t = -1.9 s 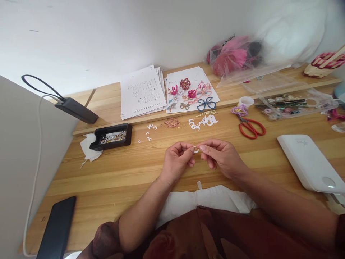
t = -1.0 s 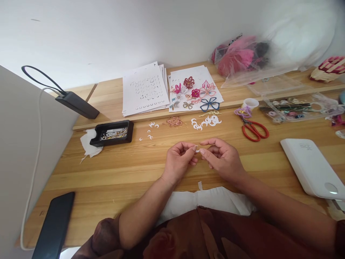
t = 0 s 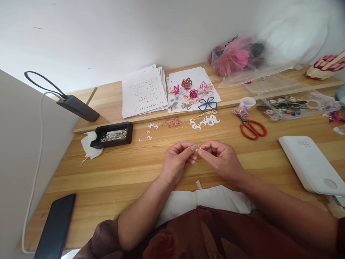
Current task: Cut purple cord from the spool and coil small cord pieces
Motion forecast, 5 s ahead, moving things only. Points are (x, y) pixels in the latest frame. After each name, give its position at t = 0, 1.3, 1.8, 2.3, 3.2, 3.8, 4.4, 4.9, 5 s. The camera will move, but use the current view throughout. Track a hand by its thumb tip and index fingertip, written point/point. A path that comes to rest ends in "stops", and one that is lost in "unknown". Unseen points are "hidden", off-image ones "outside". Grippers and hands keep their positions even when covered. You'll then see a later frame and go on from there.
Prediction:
thin gold-wrapped wire with small crescent petals: (197, 149) (201, 155) (193, 147) (201, 153) (196, 150) (200, 152) (196, 149) (199, 151) (200, 153)
left hand: (199, 146)/(194, 148) (203, 152)/(198, 155) (194, 143)/(189, 148) (201, 153)/(197, 155) (196, 151)/(195, 152) (201, 148)/(196, 152) (197, 144)/(192, 149) (204, 147)/(198, 150) (204, 149)/(198, 152)
right hand: (197, 150)/(201, 155) (203, 145)/(203, 147) (201, 149)/(198, 151) (205, 146)/(203, 148) (202, 152)/(197, 154) (201, 146)/(201, 148) (198, 149)/(199, 152) (200, 152)/(202, 152) (201, 154)/(203, 153)

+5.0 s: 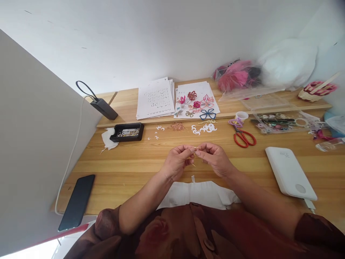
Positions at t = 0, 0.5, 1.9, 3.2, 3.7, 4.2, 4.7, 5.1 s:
thin gold-wrapped wire with small crescent petals: (195, 151) (193, 155) (191, 153) (191, 157) (191, 157) (193, 158) stops
left hand: (197, 147)/(193, 151) (196, 153)/(191, 155) (191, 152)/(188, 154) (195, 156)/(189, 157) (194, 156)/(188, 157) (195, 158)/(190, 161) (194, 159)/(187, 163) (194, 160)/(186, 162)
right hand: (194, 151)/(197, 152) (192, 154)/(195, 154) (191, 154)/(191, 154) (190, 160)/(193, 158) (189, 161)/(194, 159) (189, 162)/(193, 158) (195, 156)/(196, 156) (196, 156)/(198, 157)

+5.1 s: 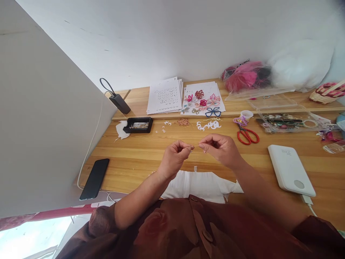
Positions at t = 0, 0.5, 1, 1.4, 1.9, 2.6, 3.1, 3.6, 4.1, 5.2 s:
right hand: (198, 145)/(200, 147) (198, 151)/(194, 152) (201, 147)/(200, 148) (202, 149)/(201, 150) (200, 157)/(196, 159) (203, 154)/(199, 156) (201, 151)/(201, 153) (201, 155)/(198, 158) (203, 148)/(202, 150) (202, 152)/(200, 153)

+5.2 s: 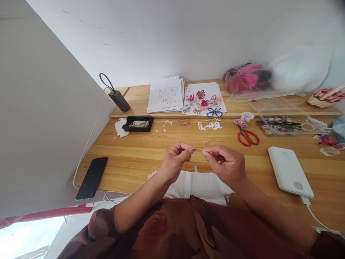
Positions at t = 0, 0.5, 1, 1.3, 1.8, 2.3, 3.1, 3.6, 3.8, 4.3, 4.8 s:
left hand: (195, 148)/(191, 152) (196, 149)/(192, 152) (200, 155)/(196, 156) (198, 152)/(192, 154) (200, 154)/(193, 156) (199, 153)/(193, 156) (193, 149)/(189, 151) (199, 155)/(194, 157) (197, 151)/(192, 154) (193, 150)/(190, 151) (199, 151)/(194, 154)
right hand: (205, 153)/(204, 154) (200, 157)/(195, 157) (201, 150)/(199, 151) (198, 148)/(198, 150) (199, 148)/(199, 149) (198, 149)/(199, 149) (195, 160)/(193, 162) (201, 146)/(201, 147) (197, 149)/(199, 150) (199, 158)/(194, 160) (196, 145)/(199, 148)

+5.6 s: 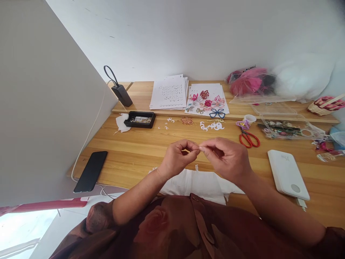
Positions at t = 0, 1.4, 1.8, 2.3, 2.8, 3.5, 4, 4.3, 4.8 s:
thin gold-wrapped wire with small crescent petals: (199, 149) (194, 145) (194, 148) (193, 146) (193, 147) (191, 144) (196, 146) (191, 145) (192, 147)
left hand: (202, 151)/(197, 152) (195, 142)/(191, 145) (196, 145)/(192, 147) (196, 142)/(191, 146) (195, 143)/(191, 146) (193, 139)/(190, 144) (198, 146)/(193, 149) (194, 141)/(190, 145) (195, 145)/(192, 147)
right hand: (204, 147)/(200, 149) (194, 148)/(196, 151) (202, 144)/(199, 146) (194, 143)/(197, 146) (200, 143)/(197, 145) (191, 146)/(194, 150) (197, 141)/(195, 145) (191, 144)/(195, 149) (196, 148)/(194, 152)

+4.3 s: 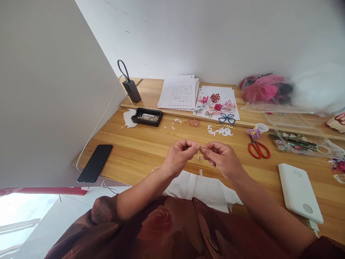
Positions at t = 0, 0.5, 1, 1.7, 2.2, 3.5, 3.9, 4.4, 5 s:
thin gold-wrapped wire with small crescent petals: (199, 150) (200, 151) (199, 149) (205, 153) (202, 148) (203, 150) (206, 154) (201, 147) (206, 153)
left hand: (203, 146)/(198, 149) (204, 149)/(199, 151) (202, 145)/(197, 147) (207, 150)/(202, 151) (203, 145)/(199, 147) (205, 148)/(200, 149) (209, 152)/(204, 154) (205, 144)/(199, 147) (208, 151)/(202, 152)
right hand: (199, 148)/(203, 153) (205, 153)/(202, 157) (199, 152)/(201, 155) (207, 142)/(208, 145) (202, 150)/(203, 154) (210, 151)/(205, 153) (207, 144)/(207, 146) (204, 154)/(204, 157) (213, 144)/(209, 146)

